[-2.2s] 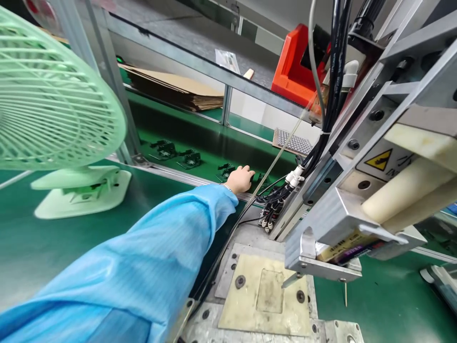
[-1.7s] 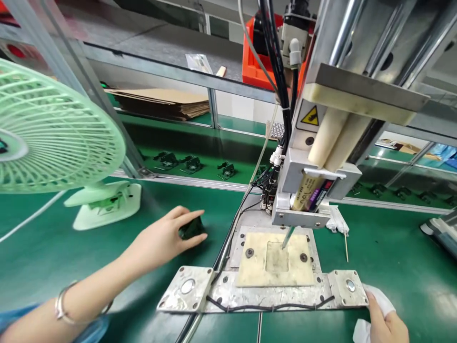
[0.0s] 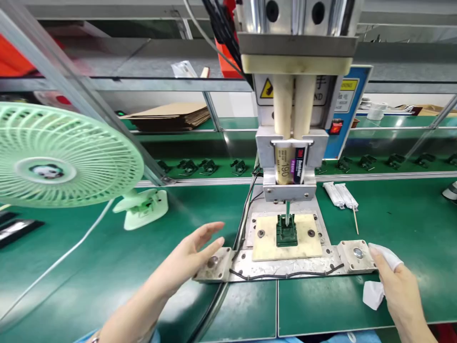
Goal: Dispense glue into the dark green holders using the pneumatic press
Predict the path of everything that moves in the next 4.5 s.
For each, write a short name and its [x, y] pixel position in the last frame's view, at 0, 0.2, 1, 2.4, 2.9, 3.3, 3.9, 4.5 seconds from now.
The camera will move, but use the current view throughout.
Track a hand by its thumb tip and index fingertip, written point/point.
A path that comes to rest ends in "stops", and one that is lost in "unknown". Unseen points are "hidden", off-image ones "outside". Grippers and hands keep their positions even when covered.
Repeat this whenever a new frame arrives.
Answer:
white cloth: [381, 271] [374, 266] [374, 264] stops
left hand: [231, 240]/[228, 228] [222, 251]/[222, 245] [219, 248]/[223, 246] [221, 250]/[222, 245] [221, 249]/[222, 245] [223, 247]/[223, 245] [231, 252]/[227, 234] [288, 236]/[288, 219]
right hand: [366, 249]/[373, 264] [355, 248]/[375, 269] [358, 246]/[377, 274] [358, 246]/[369, 256] stops

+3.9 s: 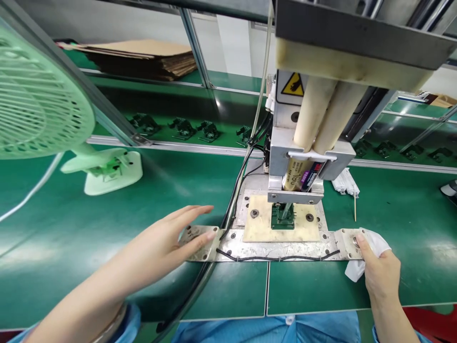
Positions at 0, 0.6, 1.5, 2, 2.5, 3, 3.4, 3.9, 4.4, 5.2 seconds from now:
dark green plastic holder: [283, 216] [284, 211] [218, 117] hidden hidden hidden hidden hidden hidden hidden
dark green plastic holder: [244, 135] [244, 135] [244, 135] [252, 169] [261, 205] [270, 243] [285, 212] [283, 215] stops
white cloth: [370, 251] [369, 250] [367, 251] [366, 247] [364, 243] [363, 247] [363, 246] [365, 247] stops
left hand: [217, 232]/[215, 210] [288, 221]/[288, 201] [229, 127]/[215, 115] unknown
right hand: [355, 235]/[361, 243] [355, 234]/[359, 241] [352, 238]/[360, 253] unknown

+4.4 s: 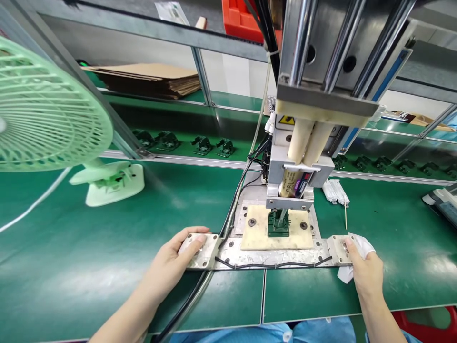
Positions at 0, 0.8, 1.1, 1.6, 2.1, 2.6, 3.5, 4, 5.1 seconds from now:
left hand: [209, 232]/[208, 233] [209, 233]/[208, 235] [209, 232]/[208, 234] [208, 232]/[207, 234] [209, 233]/[209, 235] [210, 233]/[209, 235] [210, 233]/[209, 235] [239, 237]/[233, 212] unknown
right hand: [344, 240]/[351, 255] [344, 239]/[350, 253] [345, 239]/[350, 250] [345, 239]/[350, 249] [345, 239]/[349, 248] [345, 238]/[350, 246] [346, 238]/[350, 246] [346, 239]/[349, 247] [342, 248]/[351, 266]

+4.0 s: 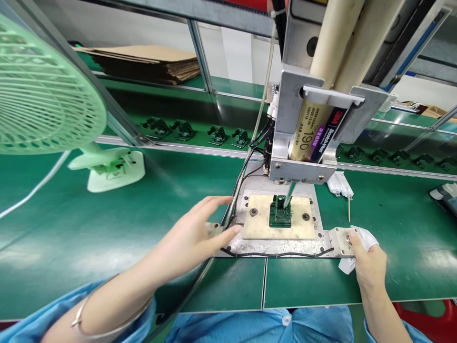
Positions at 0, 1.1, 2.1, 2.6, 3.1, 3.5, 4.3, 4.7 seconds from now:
dark green plastic holder: [240, 137] [240, 137] [229, 138] [225, 211] [280, 210] stops
right hand: [348, 231]/[350, 239] [343, 239]/[351, 257] unknown

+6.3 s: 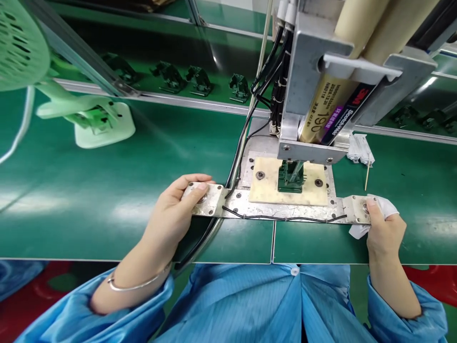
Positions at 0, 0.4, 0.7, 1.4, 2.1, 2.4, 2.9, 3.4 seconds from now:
dark green plastic holder: [291, 177] [291, 177] [291, 177] [291, 177] [291, 177] [293, 175] [271, 246] [295, 335]
left hand: [211, 184]/[209, 180] [210, 183]/[209, 180] [210, 182]/[209, 180] [210, 180]/[210, 179] [282, 196]/[273, 152] [299, 186]/[296, 167] [291, 245]/[273, 229] outside/[309, 302]
right hand: [367, 200]/[367, 201] [366, 199]/[366, 202] [365, 199]/[366, 202] [363, 199]/[363, 209] [361, 200]/[362, 206] [360, 199]/[361, 209] [362, 199]/[362, 206] [368, 199]/[370, 200]

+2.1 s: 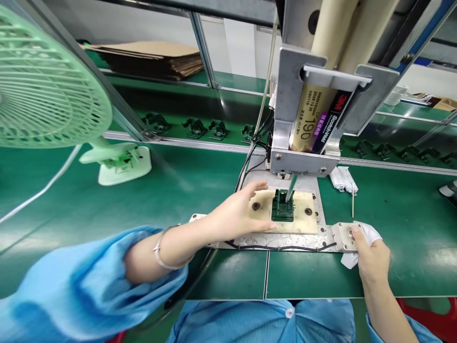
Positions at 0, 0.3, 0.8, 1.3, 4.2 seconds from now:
dark green plastic holder: [283, 206] [285, 206] [263, 272] [275, 340] hidden
left hand: [275, 225]/[268, 186] [290, 215]/[288, 198] [280, 269]/[266, 257] outside/[283, 299] unknown
right hand: [351, 227]/[355, 234] [350, 226]/[354, 237] [351, 226]/[355, 234] [357, 226]/[361, 227] unknown

